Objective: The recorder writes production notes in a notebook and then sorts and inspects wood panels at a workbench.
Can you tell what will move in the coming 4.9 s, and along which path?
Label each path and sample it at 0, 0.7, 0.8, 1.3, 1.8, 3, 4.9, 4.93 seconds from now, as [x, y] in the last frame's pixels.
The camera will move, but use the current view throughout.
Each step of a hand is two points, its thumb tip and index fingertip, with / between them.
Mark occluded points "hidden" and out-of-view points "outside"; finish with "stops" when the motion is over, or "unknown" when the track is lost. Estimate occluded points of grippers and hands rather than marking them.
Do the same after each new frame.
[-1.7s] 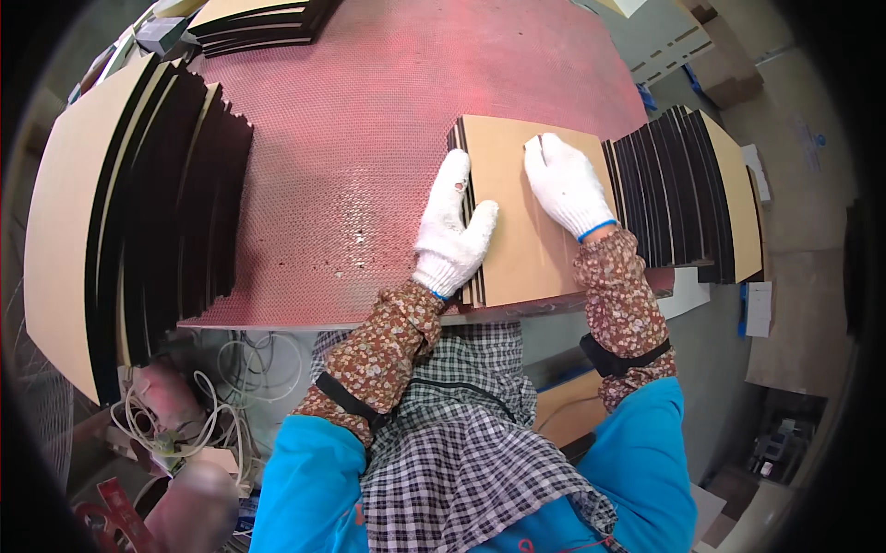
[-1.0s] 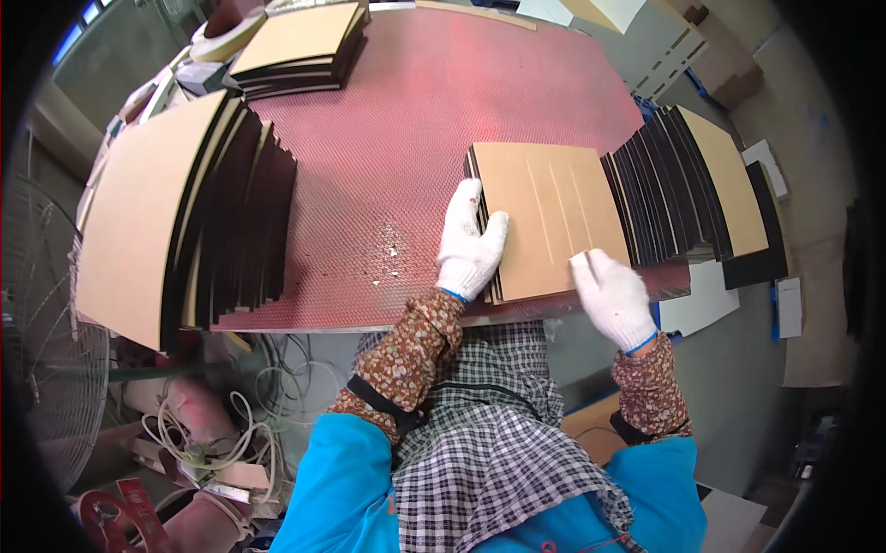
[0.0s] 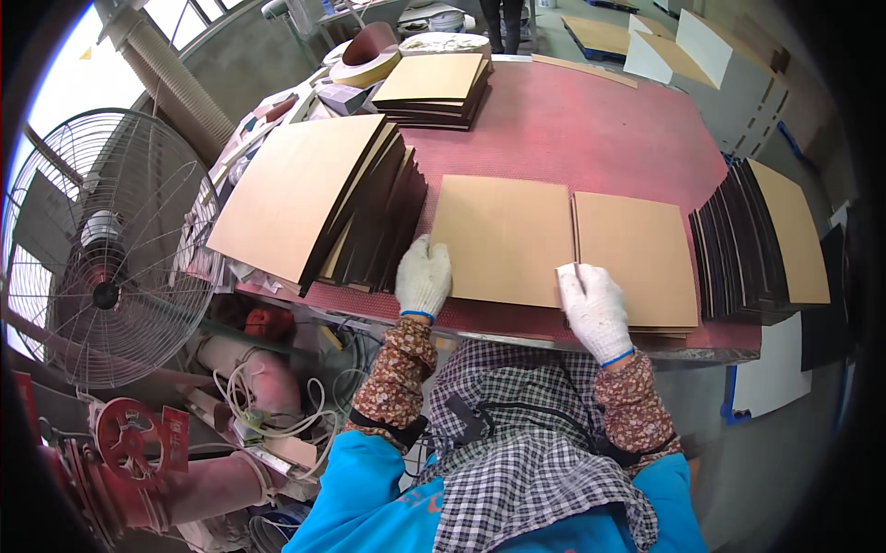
small white sanding block: [566, 272] [677, 317] [673, 317] [669, 302] [658, 219] [648, 243] [631, 254] [633, 262]
left hand: [439, 247]/[436, 242] [592, 274]/[570, 231] [588, 275]/[569, 232] [588, 276]/[565, 239] [588, 278]/[567, 241] [592, 278]/[568, 242] stops
right hand: [560, 270]/[561, 284] [674, 316]/[679, 328] [673, 314]/[679, 326] [665, 303]/[673, 308] [655, 223]/[663, 230] [645, 247]/[652, 255] [629, 256]/[638, 262] [631, 266]/[639, 272]

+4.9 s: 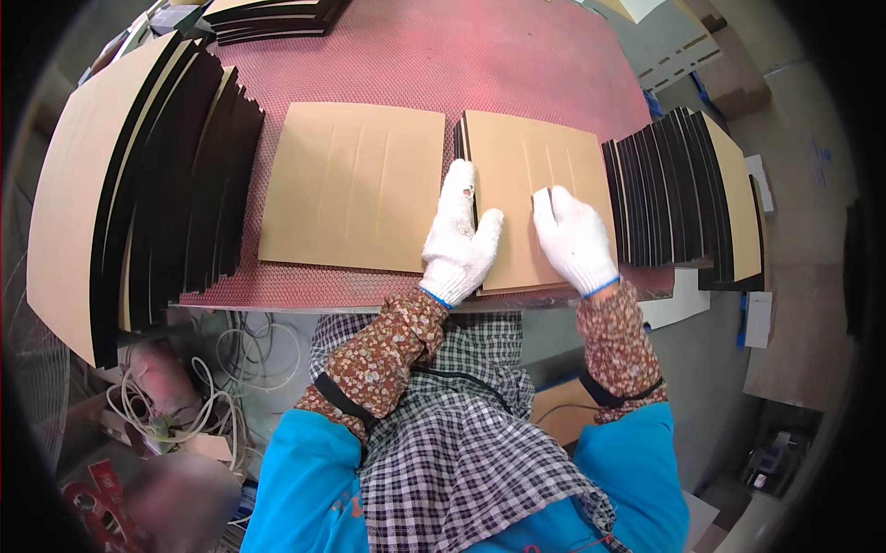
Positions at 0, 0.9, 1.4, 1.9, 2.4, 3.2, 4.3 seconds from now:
small white sanding block: [541, 196] [535, 234] [380, 234] [374, 249] [453, 275] [175, 256] [438, 209]
tan grooved wood panel: [539, 199] [479, 184] [352, 164] [359, 195] [356, 217] [96, 172] [68, 166]
left hand: [495, 216]/[462, 168] [401, 197]/[373, 179] [302, 204]/[259, 188] [282, 217]/[278, 213] [285, 286]/[266, 234] [34, 242]/[43, 226] [67, 426]/[44, 367]
right hand: [539, 203]/[547, 208] [536, 235]/[536, 243] [375, 241]/[390, 243] [381, 247]/[383, 255] [467, 271]/[472, 247] [172, 240]/[175, 220] [454, 202]/[446, 200]

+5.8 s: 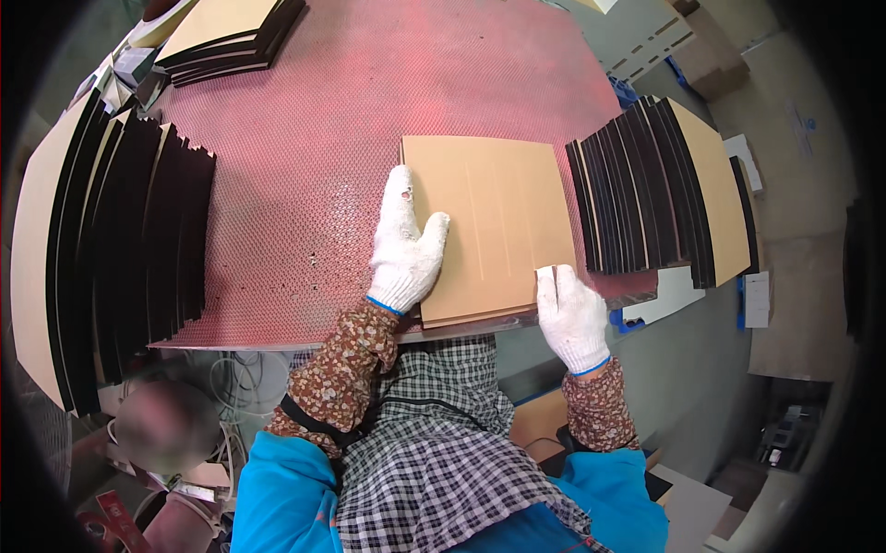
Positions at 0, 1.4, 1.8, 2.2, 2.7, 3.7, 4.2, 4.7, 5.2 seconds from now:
small white sanding block: [545, 274] [529, 281] [513, 208] [502, 163] [514, 283] [488, 192] [549, 255] [552, 236] [357, 268]
tan grooved wood panel: [493, 225] [493, 225] [493, 225] [493, 225] [493, 225] [493, 225] [492, 218] [483, 218] [297, 221]
left hand: [442, 216]/[402, 171] [439, 216]/[401, 171] [442, 219]/[402, 174] [440, 218]/[402, 174] [444, 216]/[404, 172] [446, 216]/[407, 173] [446, 212]/[407, 170] [420, 217]/[403, 185] [282, 259]/[262, 253]
right hand: [540, 279]/[548, 281] [527, 282]/[534, 285] [508, 215]/[516, 215] [497, 168]/[509, 169] [510, 286]/[521, 289] [483, 201]/[496, 202] [544, 258]/[556, 257] [553, 234]/[557, 240] [346, 280]/[362, 280]

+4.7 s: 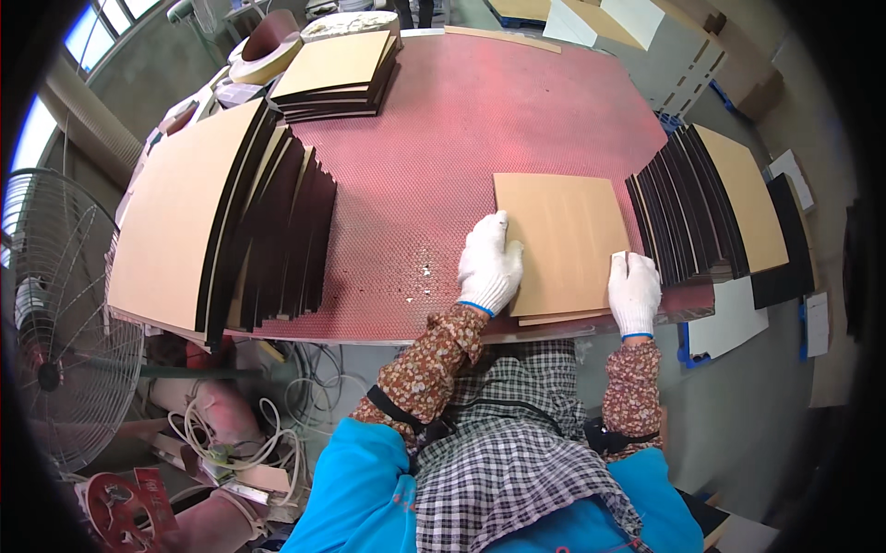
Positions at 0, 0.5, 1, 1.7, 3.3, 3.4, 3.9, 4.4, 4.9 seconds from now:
small white sanding block: [619, 259] [461, 281] [601, 292] [606, 271] [574, 201] [575, 199] [593, 290] [572, 286] [553, 200]
tan grooved wood panel: [562, 243] [413, 239] stops
left hand: [511, 242]/[497, 216] [394, 273]/[376, 266] [516, 259]/[495, 222] [521, 259]/[502, 221] [528, 260]/[507, 223] [528, 259]/[507, 222] unknown
right hand: [619, 255]/[623, 262] [452, 290]/[464, 292] [598, 294]/[603, 300] [603, 273]/[610, 280] [574, 212]/[582, 216] [573, 207]/[582, 211] [588, 291]/[598, 295] [569, 286]/[579, 292] [553, 205]/[562, 209]

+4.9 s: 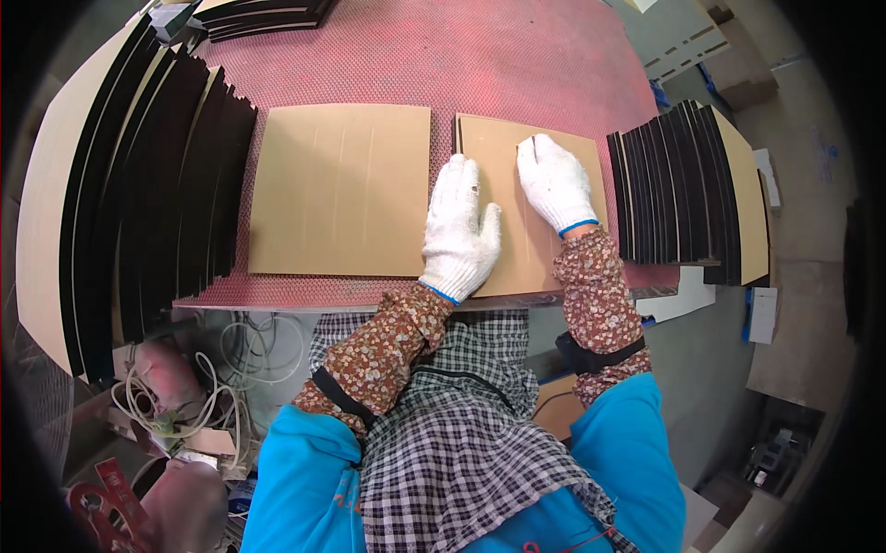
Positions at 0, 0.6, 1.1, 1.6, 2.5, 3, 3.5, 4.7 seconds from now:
small white sanding block: [525, 144] [533, 156] [538, 247] [591, 241] [383, 219] [488, 237] [564, 257] [567, 256]
tan grooved wood panel: [533, 203] [533, 203] [533, 203] [532, 208] [336, 181] [327, 187] stops
left hand: [492, 208]/[470, 163] [495, 208]/[473, 164] [493, 204]/[469, 160] [484, 223]/[468, 183] [282, 211]/[268, 191] [426, 220]/[417, 180] [474, 223]/[458, 180] unknown
right hand: [524, 150]/[534, 156] [528, 166]/[538, 173] [534, 248]/[543, 256] [594, 240]/[594, 245] [382, 223]/[397, 227] [484, 241]/[492, 247] [563, 258]/[569, 264] [562, 257]/[570, 262]

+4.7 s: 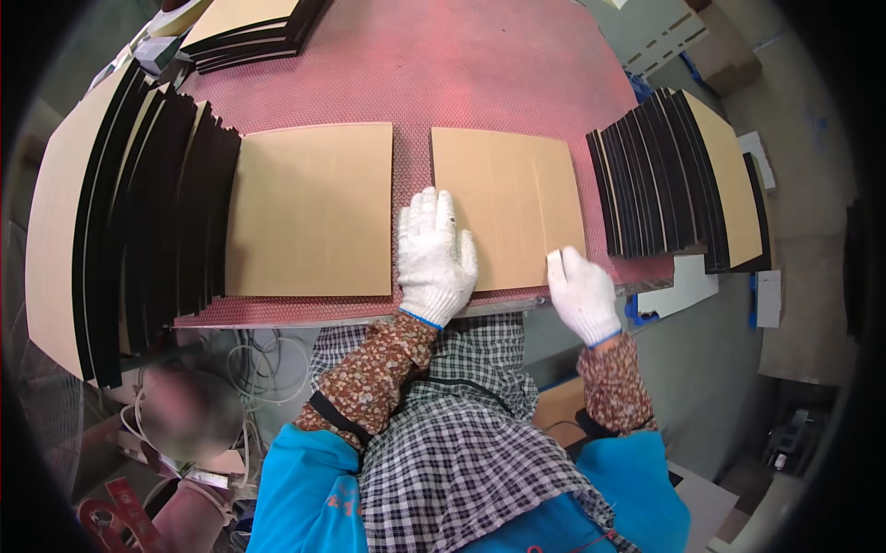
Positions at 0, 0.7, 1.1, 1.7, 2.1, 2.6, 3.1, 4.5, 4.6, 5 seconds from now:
small white sanding block: [554, 257] [525, 162] [526, 170] [515, 261] [506, 181] [503, 171] [544, 247] [394, 262] [429, 259] [552, 264]
tan grooved wood panel: [508, 207] [508, 207] [508, 207] [508, 207] [508, 207] [508, 207] [513, 203] [315, 199] stops
right hand: [548, 258]/[557, 263] [521, 173]/[530, 174] [524, 174]/[533, 176] [509, 268]/[519, 269] [503, 183]/[512, 191] [501, 173]/[510, 178] [541, 252]/[547, 258] [396, 255]/[400, 254] [426, 261]/[432, 258] [550, 265]/[559, 272]

